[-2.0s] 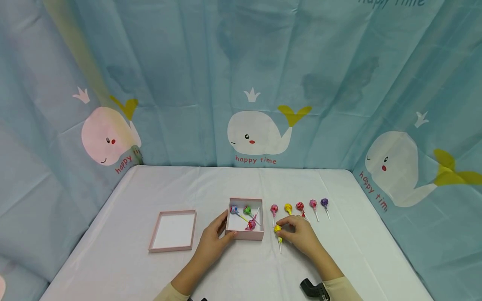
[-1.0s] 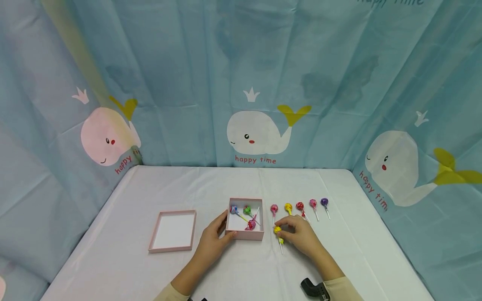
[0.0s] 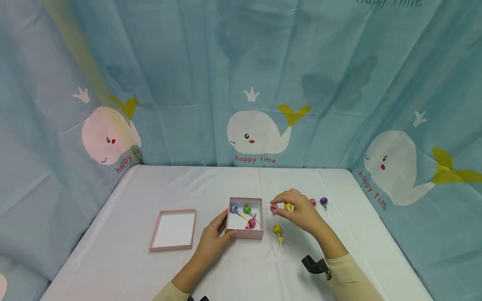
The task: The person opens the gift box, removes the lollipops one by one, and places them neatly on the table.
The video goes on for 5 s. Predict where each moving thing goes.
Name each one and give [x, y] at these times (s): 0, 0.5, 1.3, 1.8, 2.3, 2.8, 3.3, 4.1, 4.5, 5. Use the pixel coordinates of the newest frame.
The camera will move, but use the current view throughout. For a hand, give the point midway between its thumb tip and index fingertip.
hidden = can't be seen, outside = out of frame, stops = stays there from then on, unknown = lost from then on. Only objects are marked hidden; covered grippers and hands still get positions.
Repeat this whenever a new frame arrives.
pink lollipop: [252, 222] [252, 222] [252, 222] [251, 222] [248, 220] [246, 204] [253, 196] [250, 199] [265, 195] [288, 206]
right hand: [268, 209] [247, 203] [244, 222] [243, 227] [241, 223] [239, 207] [247, 196] [243, 198] [259, 194] [283, 206]

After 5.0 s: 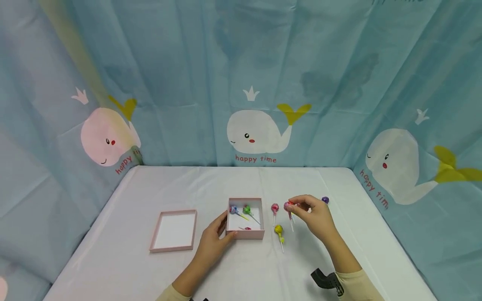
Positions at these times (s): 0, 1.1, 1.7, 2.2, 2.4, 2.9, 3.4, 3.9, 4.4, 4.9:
pink lollipop: [288, 207] [298, 223] [296, 229] stops
right hand: [284, 207] [294, 223] [291, 230] [293, 232] [293, 232] [293, 231] [293, 223] [275, 205] [244, 200] [235, 207]

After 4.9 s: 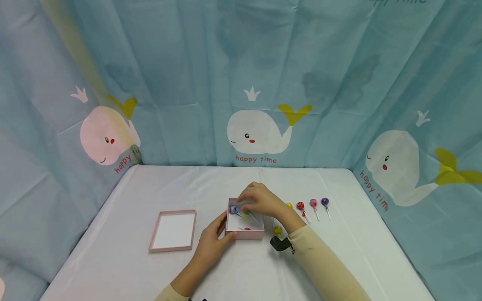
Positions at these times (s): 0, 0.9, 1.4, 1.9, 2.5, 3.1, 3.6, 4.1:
blue lollipop with yellow stick: [233, 210] [234, 211] [235, 215] [236, 216] [235, 217] [234, 206] [243, 200] [264, 203]
right hand: [234, 207] [229, 214] [229, 214] [229, 217] [229, 218] [227, 208] [237, 201] [259, 206]

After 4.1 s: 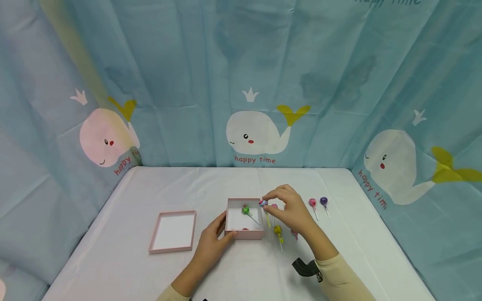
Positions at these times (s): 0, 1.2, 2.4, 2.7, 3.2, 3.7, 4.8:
blue lollipop with yellow stick: [264, 203] [307, 215] [308, 225] stops
right hand: [258, 206] [306, 216] [304, 225] [305, 226] [305, 224] [309, 211] [300, 205]

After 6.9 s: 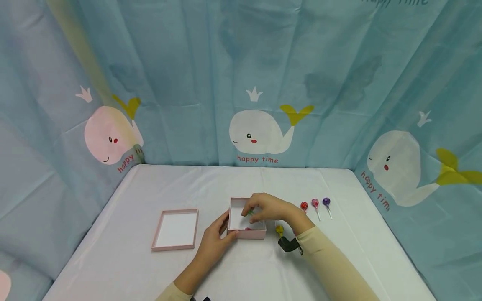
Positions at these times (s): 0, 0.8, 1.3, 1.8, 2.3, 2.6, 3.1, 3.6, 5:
pink lollipop: [248, 228] [247, 226] [246, 225] [246, 218] [262, 209] [282, 208] [313, 213] [327, 221] [326, 230]
right hand: [242, 220] [239, 231] [241, 232] [240, 221] [257, 212] [277, 210] [310, 216] [325, 223] [322, 232]

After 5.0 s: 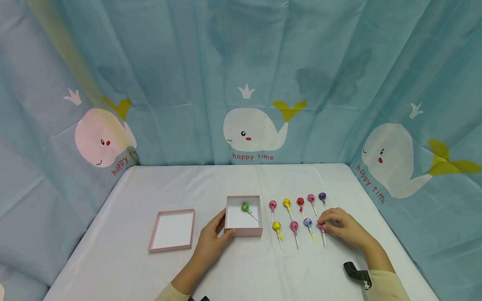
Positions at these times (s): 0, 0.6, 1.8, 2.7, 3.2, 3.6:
right hand: [318, 227] [319, 222] [271, 194] [243, 204] [239, 211] [237, 210]

